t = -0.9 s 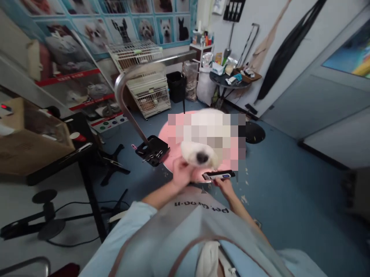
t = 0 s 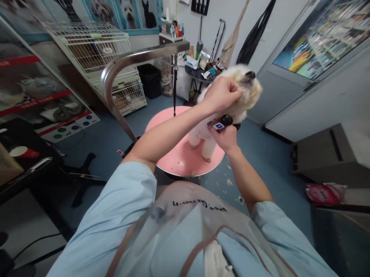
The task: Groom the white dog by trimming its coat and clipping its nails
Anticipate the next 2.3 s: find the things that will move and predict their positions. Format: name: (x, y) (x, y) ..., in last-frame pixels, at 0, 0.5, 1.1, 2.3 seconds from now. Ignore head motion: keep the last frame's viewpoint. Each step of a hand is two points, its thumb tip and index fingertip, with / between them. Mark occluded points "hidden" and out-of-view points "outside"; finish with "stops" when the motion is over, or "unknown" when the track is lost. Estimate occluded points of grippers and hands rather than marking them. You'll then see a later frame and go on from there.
black electric hair clipper: (221, 124) (216, 131) (203, 143) (204, 153)
white dog: (223, 108) (220, 111) (221, 110) (237, 113)
right hand: (213, 124)/(217, 120) (206, 137)/(209, 129) (198, 146)/(199, 140) (203, 152)/(201, 147)

